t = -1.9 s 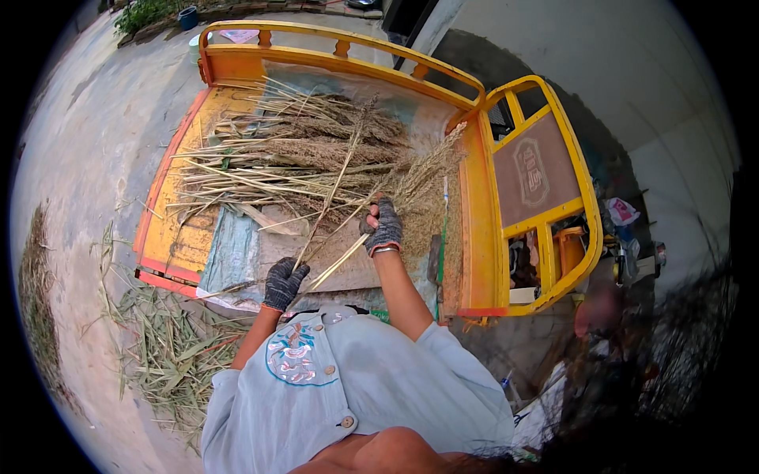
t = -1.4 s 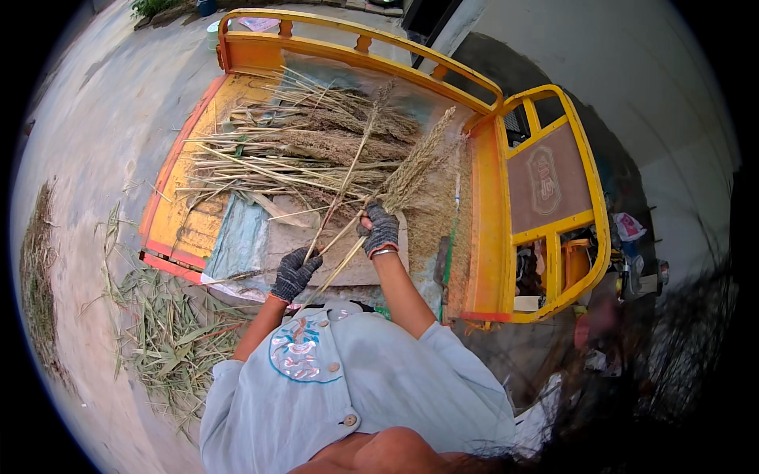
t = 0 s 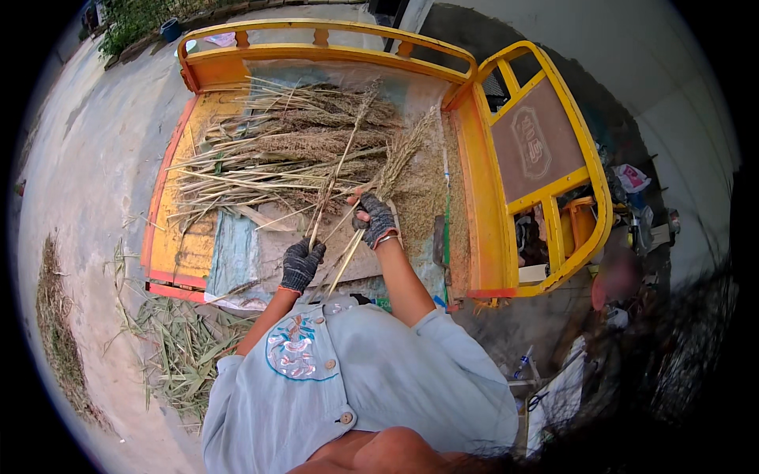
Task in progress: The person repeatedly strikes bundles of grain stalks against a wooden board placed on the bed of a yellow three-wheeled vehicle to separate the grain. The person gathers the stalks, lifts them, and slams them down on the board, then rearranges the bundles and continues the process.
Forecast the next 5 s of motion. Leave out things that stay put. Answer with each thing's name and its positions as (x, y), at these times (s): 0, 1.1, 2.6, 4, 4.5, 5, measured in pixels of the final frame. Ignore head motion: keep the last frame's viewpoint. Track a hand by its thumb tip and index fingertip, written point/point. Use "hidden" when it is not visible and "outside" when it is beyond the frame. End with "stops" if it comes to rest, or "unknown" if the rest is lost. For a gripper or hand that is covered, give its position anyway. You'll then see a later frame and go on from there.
bundle of grain stalks: (382, 192) (368, 180) (364, 195) (373, 234) (363, 217) (345, 222)
long grain stalk: (342, 164) (337, 211) hidden hidden hidden hidden
left hand: (321, 247)/(320, 249) (292, 276)/(287, 260) (331, 251)/(326, 248) (321, 230)/(305, 223) (337, 232)/(337, 236) (315, 238)/(310, 238)
right hand: (367, 193)/(361, 192) (359, 177)/(354, 178) (344, 208)/(341, 210) (357, 231)/(359, 240) (347, 224)/(345, 228) (331, 226)/(330, 232)

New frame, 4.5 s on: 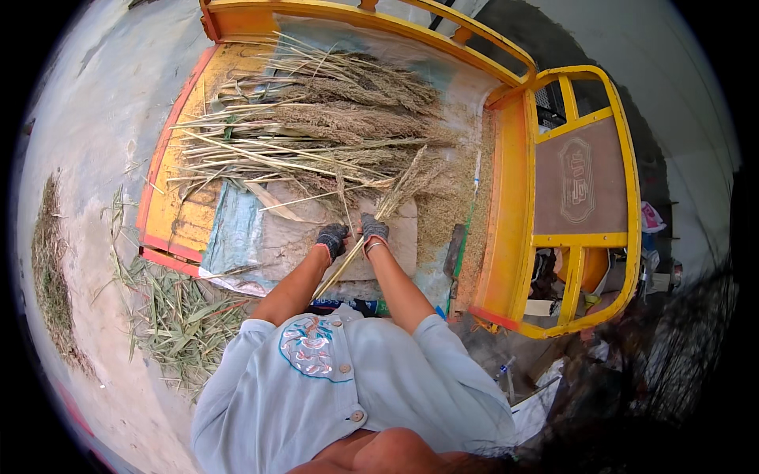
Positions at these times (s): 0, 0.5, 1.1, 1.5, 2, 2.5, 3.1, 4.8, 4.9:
bundle of grain stalks: (382, 213) (361, 214) (395, 232) (401, 236) (412, 236) (404, 224) (423, 226) (412, 230) (419, 235)
left hand: (351, 226)/(350, 230) (327, 232)/(322, 230) (353, 227)/(347, 224) (359, 194)/(355, 188) (356, 208)/(354, 205) (363, 239)/(363, 247) (266, 270)/(265, 279) (347, 188)/(342, 183) (329, 163)/(328, 160)
right hand: (364, 217)/(361, 221) (346, 215)/(343, 222) (387, 222)/(380, 228) (386, 231)/(383, 235) (405, 227)/(401, 224) (399, 216)/(394, 213) (435, 201)/(430, 204) (414, 216)/(407, 226) (419, 221)/(414, 232)

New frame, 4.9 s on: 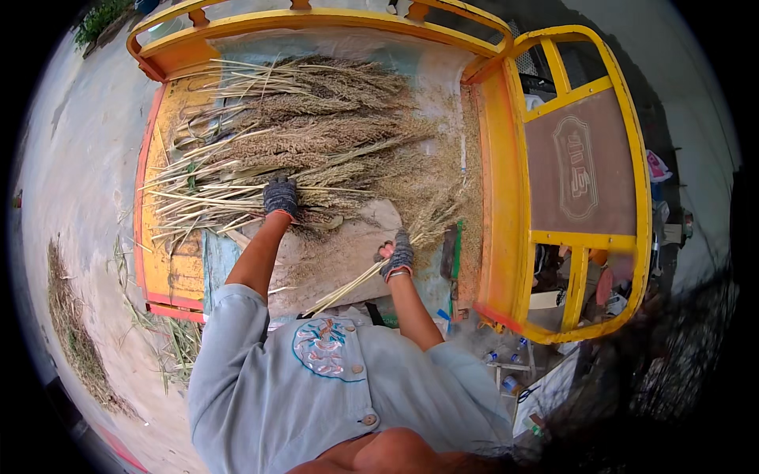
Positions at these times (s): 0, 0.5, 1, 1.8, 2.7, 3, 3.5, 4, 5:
bundle of grain stalks: (403, 246) (398, 250) (374, 242) (382, 235) (404, 254) (398, 259) (377, 232) (373, 230) (382, 225)
pale grain stalk: (326, 188) (334, 192) (372, 191) (355, 245) hidden hidden hidden hidden hidden
reddish-headed grain stalk: hidden hidden hidden hidden (275, 184) (283, 186) (353, 197) hidden hidden
left hand: (293, 190)/(292, 186) (295, 209)/(289, 204) (328, 262)/(326, 264) (306, 302)/(301, 297) (242, 208)/(241, 203) (243, 212)/(242, 208) (319, 260)/(313, 260) (340, 281)/(328, 283) (321, 220)/(319, 214)
right hand: (401, 231)/(397, 245) (396, 234)/(392, 243) (355, 236)/(351, 239) (360, 237)/(352, 239) (406, 233)/(402, 238) (405, 236)/(401, 241) (361, 232)/(359, 247) (344, 248)/(341, 247) (364, 245)/(361, 255)

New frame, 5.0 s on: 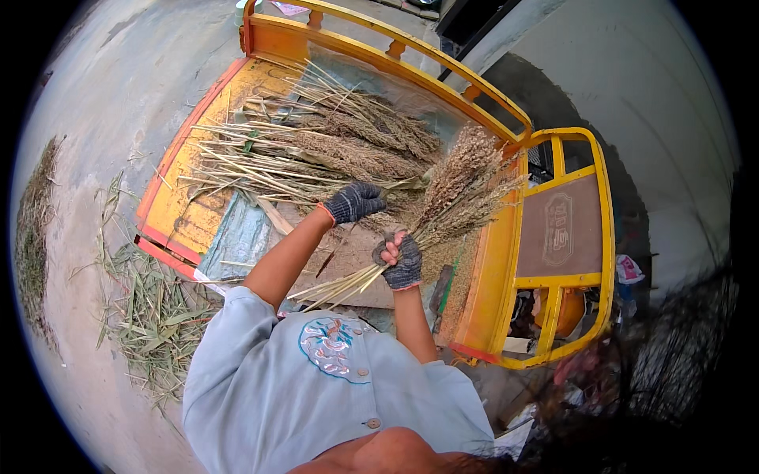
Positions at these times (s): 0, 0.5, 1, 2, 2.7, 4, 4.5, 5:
bundle of grain stalks: (425, 225) (403, 265) (405, 268) (418, 237) (406, 267) (456, 276) (456, 278) (441, 301)
thin mottled grain stalk: hidden hidden hidden hidden hidden (423, 236) (417, 237) (428, 260)
left hand: (379, 207)/(376, 204) (270, 199)/(270, 195) (295, 188)/(291, 184) (376, 280)/(372, 253) (315, 200)/(313, 199) (316, 284)/(314, 284) (315, 289)/(310, 283) (317, 289)/(313, 290)
right hand: (405, 238)/(401, 244) (417, 242)/(409, 246) (411, 247)/(405, 255) (387, 243)/(382, 247) (401, 252)/(396, 262) (452, 290)/(459, 298) (450, 298)/(467, 299) (385, 367)/(388, 371)

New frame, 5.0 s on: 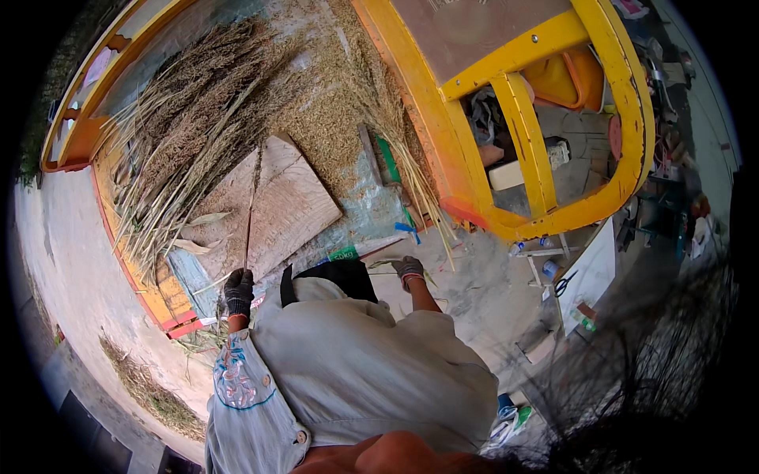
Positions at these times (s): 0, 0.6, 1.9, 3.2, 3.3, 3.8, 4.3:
black scissors: (563, 284) (563, 284) (562, 279) (342, 291) (322, 282) (276, 274) (282, 272)
thin mottled grain stalk: (253, 201) (257, 213) (296, 234) (258, 234) (260, 233) (244, 234) (266, 233)
left hand: (248, 270)/(249, 272) (262, 248)/(258, 245) (374, 349)/(368, 345) (276, 276)/(265, 272) (276, 277)/(271, 273) (267, 288)/(265, 283) (271, 288)/(269, 283)
right hand: (393, 260)/(400, 260) (404, 308)/(404, 311) (553, 278)/(551, 281) (353, 287)/(353, 288) (334, 285)/(335, 279) (290, 278)/(294, 268) (298, 277)/(300, 266)

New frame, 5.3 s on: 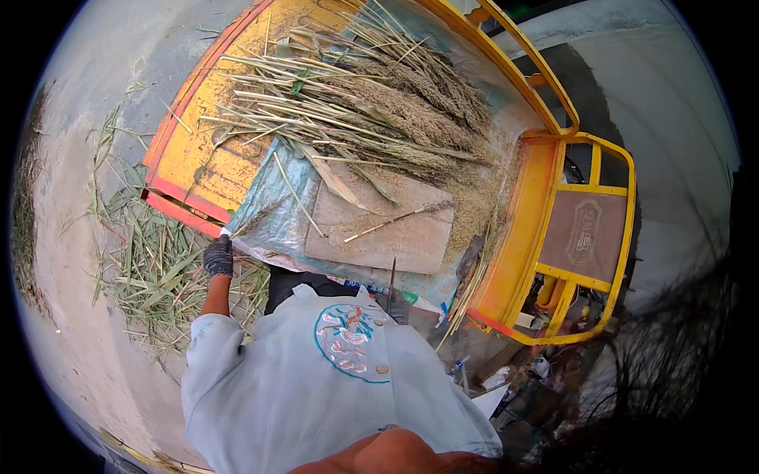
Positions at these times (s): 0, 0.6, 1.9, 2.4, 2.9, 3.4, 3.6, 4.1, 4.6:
black scissors: (391, 284) (419, 274) (412, 255) (417, 250) (424, 257) (425, 269) (423, 269) (418, 261) (417, 263)
short thin grain sprig: (255, 220) (348, 224) (374, 230) (374, 230) (374, 230) (374, 230) (374, 230) hidden hidden
leafy grain stalk: hidden hidden (384, 181) (426, 171) (420, 104) (315, 65) (406, 121) (400, 227) (426, 224)
left hand: (227, 242)/(225, 239) (383, 221)/(385, 214) (342, 187)/(344, 182) (380, 194)/(377, 185) (358, 151)/(352, 142) (269, 139)/(258, 123) (313, 184)/(305, 168) (373, 238)/(362, 225) (380, 243)/(374, 234)
right hand: (380, 293)/(388, 292) (401, 280)/(410, 283) (401, 258)/(414, 258) (385, 245)/(382, 244) (419, 245)/(420, 250) (426, 269)/(428, 270) (426, 276)/(421, 269) (469, 252)/(451, 242) (443, 220)/(436, 221)

